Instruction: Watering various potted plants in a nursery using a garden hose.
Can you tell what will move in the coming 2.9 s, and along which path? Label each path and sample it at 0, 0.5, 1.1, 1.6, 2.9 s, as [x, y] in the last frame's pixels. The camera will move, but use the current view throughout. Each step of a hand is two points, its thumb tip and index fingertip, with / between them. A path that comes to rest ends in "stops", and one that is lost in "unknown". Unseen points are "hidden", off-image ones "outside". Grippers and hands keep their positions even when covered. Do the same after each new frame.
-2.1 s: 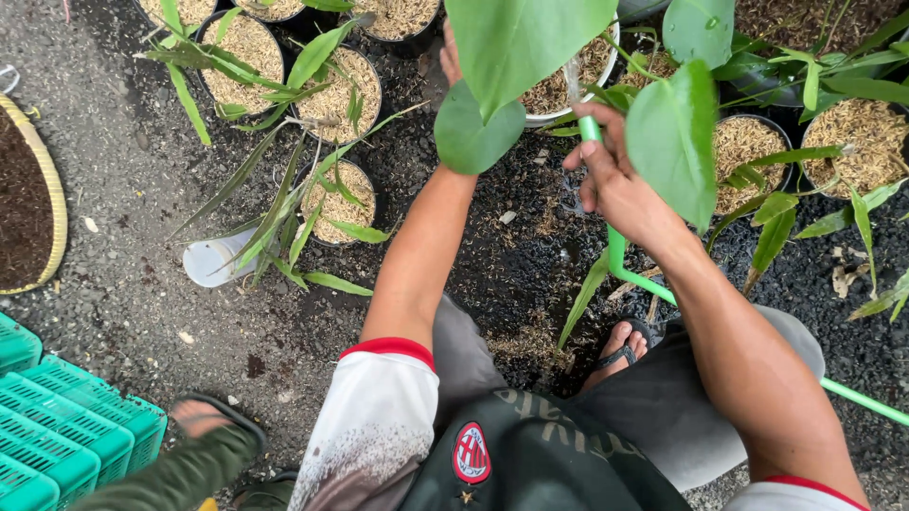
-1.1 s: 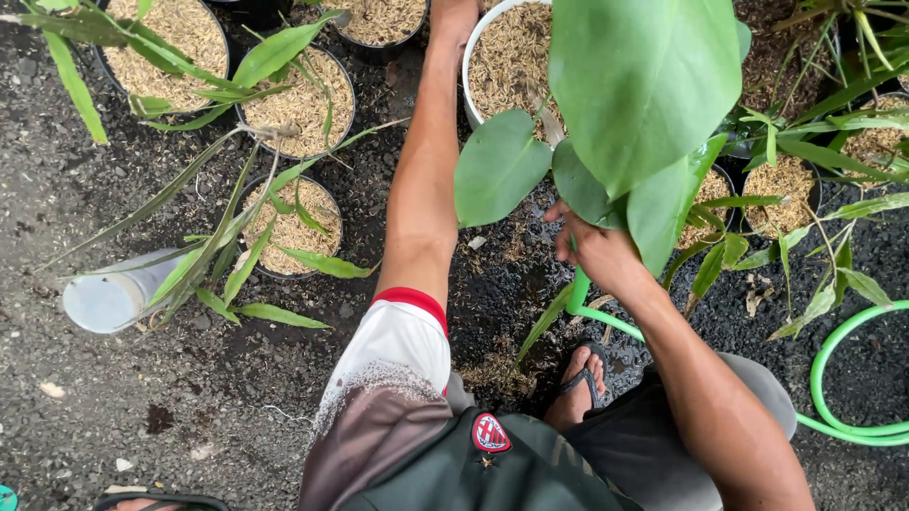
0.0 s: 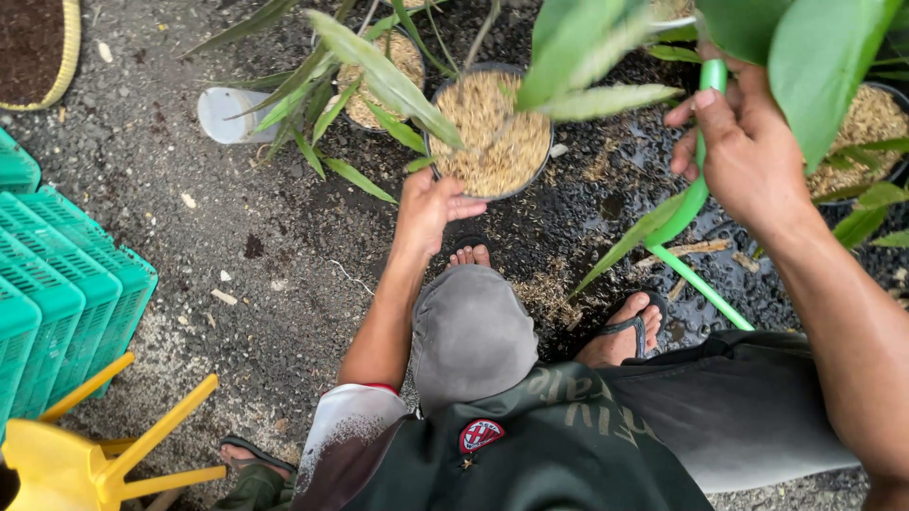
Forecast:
green garden hose: [687, 210] [669, 204] [642, 196] [636, 222] [623, 253]
small black pot with narrow-leaved plant: [489, 135] [458, 141] [473, 124] [467, 69] [467, 69]
white pot with monstera plant: [668, 17] [668, 17] [668, 17] [668, 17] outside
left hand: [460, 184]/[459, 176] [437, 179]/[428, 166] [459, 172]/[454, 157] [487, 136]/[490, 144] [609, 91]/[601, 87]
right hand: [703, 95]/[700, 63] [685, 82]/[672, 84] [657, 106]/[686, 55] [660, 116]/[701, 78] [623, 147]/[622, 110]

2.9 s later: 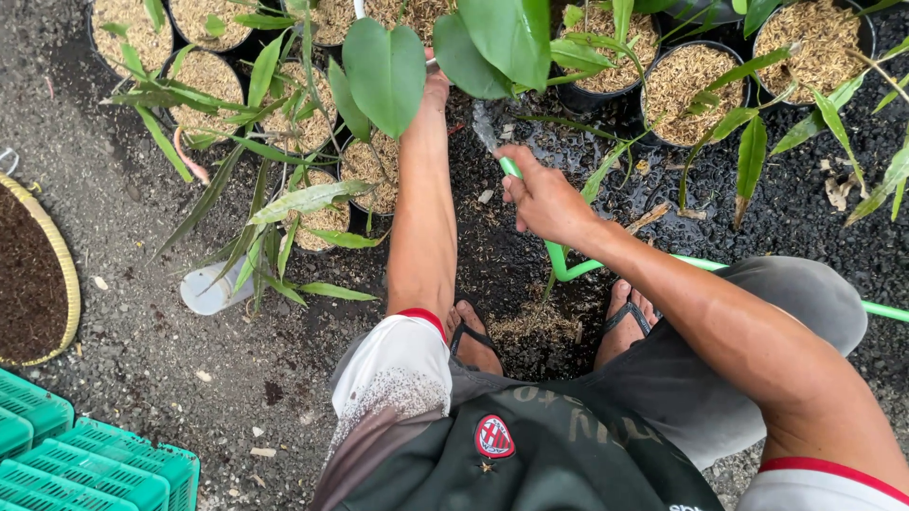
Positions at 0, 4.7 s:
green garden hose: [557, 258] [556, 170]
white pot with monstera plant: [415, 21] [423, 77]
left hand: [489, 139]/[485, 137] [443, 39]/[446, 32]
right hand: [509, 179]/[496, 153] [478, 66]/[470, 61]

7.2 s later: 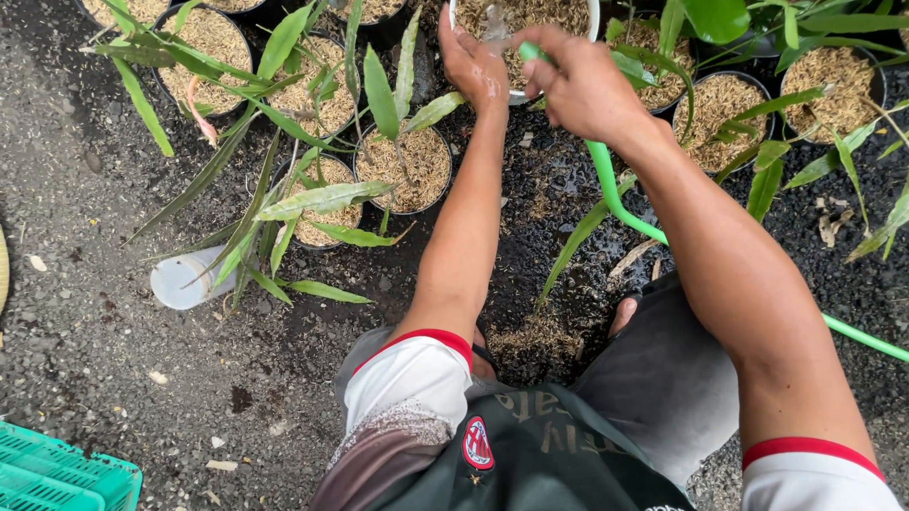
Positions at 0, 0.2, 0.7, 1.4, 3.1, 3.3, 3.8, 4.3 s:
green garden hose: [605, 177] [603, 174] [600, 168] [601, 177] [609, 198] [600, 204] stops
left hand: [459, 34]/[442, 2] [471, 21]/outside [511, 38]/outside [510, 42]/[472, 5] outside [450, 28]/[439, 20] [491, 38]/[475, 3] [534, 65]/[480, 17]
right hand: [528, 66]/[511, 44] [529, 63]/[512, 41] [522, 57]/[509, 48] [537, 72]/[526, 56] [562, 93]/[555, 76] [548, 101]/[537, 83] [541, 102]/[531, 81] [535, 104]/[525, 88]

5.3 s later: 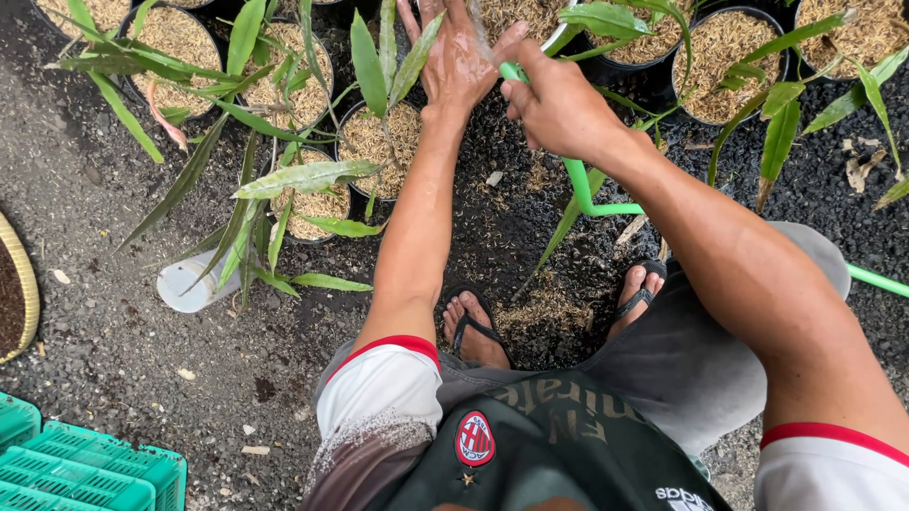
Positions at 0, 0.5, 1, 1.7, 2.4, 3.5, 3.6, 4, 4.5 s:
green garden hose: [579, 185] [587, 176] [590, 171] [601, 166] [601, 157] [590, 155] [585, 156] [587, 159] [593, 167]
left hand: [525, 31]/outside [507, 7]/outside [505, 0]/outside outside outside outside outside [521, 6]/outside outside
right hand: [508, 85]/[499, 71] [522, 68]/[513, 46] [530, 62]/[526, 36] [537, 47]/[529, 20] [540, 40]/[530, 15] [512, 46]/[502, 21] [507, 44]/[495, 21] [510, 57]/[495, 31] [537, 51]/[523, 23]

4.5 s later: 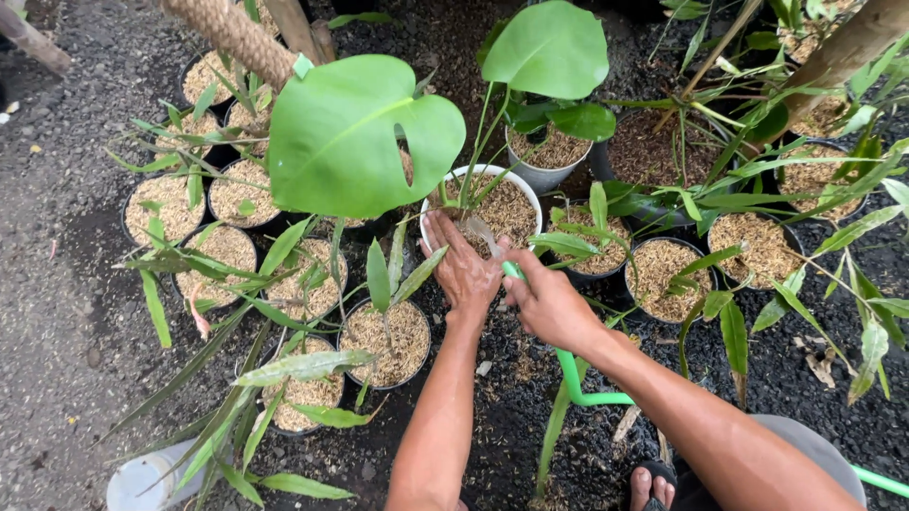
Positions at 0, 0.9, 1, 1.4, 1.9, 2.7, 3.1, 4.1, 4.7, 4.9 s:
green garden hose: [571, 376] [606, 403] [608, 402] [611, 393] [608, 391] [597, 384] [585, 388] [610, 366] [601, 396] [605, 403]
left hand: [509, 240]/[440, 213] [537, 270]/[517, 243] [537, 272]/[507, 223] [546, 276]/[538, 208] [551, 278]/[529, 212] [506, 258]/[494, 249] [492, 259]/[464, 227] [560, 201]/[501, 182] [489, 280]/[478, 266] [482, 278]/[470, 269]
right hand: [513, 282]/[501, 262] [553, 313]/[539, 293] [557, 313]/[543, 295] [565, 301]/[553, 286] [560, 296]/[551, 282] [531, 292]/[516, 279] [510, 305]/[494, 290] [550, 273]/[536, 264] [531, 310]/[514, 296] [534, 325]/[514, 307]

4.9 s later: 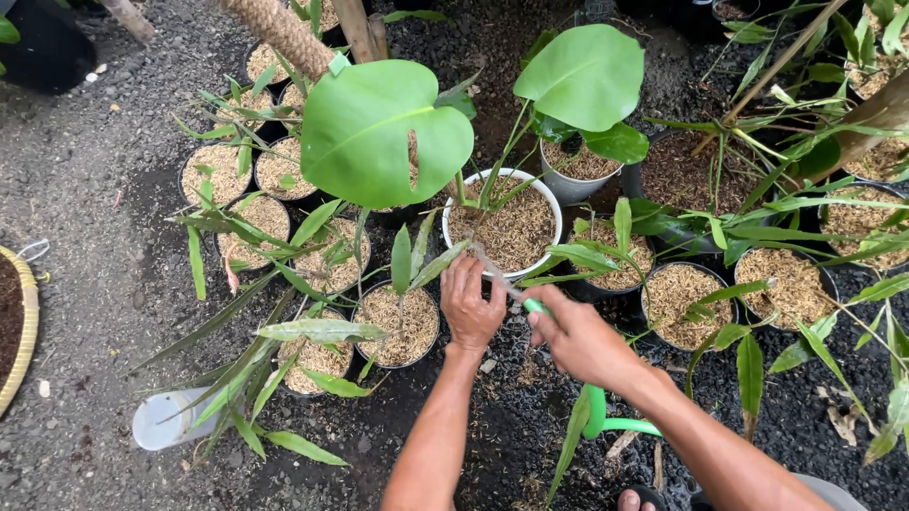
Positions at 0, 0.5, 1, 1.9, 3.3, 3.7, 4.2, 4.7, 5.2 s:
green garden hose: [595, 406] [593, 407] [578, 391] [528, 255] [626, 322] [611, 319] [611, 335] [591, 368] [586, 379]
left hand: [496, 272]/[486, 262] [502, 269]/[465, 231] [517, 237]/[459, 201] [478, 121]/[471, 106] [503, 170]/[522, 192] [509, 181]/[517, 188] [500, 240]/[491, 243] [515, 264]/[502, 259] [507, 262]/[484, 249]
right hand: [536, 321]/[521, 302] [537, 313]/[525, 293] [517, 297]/[505, 282] [534, 261]/[505, 225] [591, 203]/[569, 180] [556, 197]/[532, 179] [560, 234]/[533, 212] [576, 255]/[562, 232] [556, 266]/[535, 243]

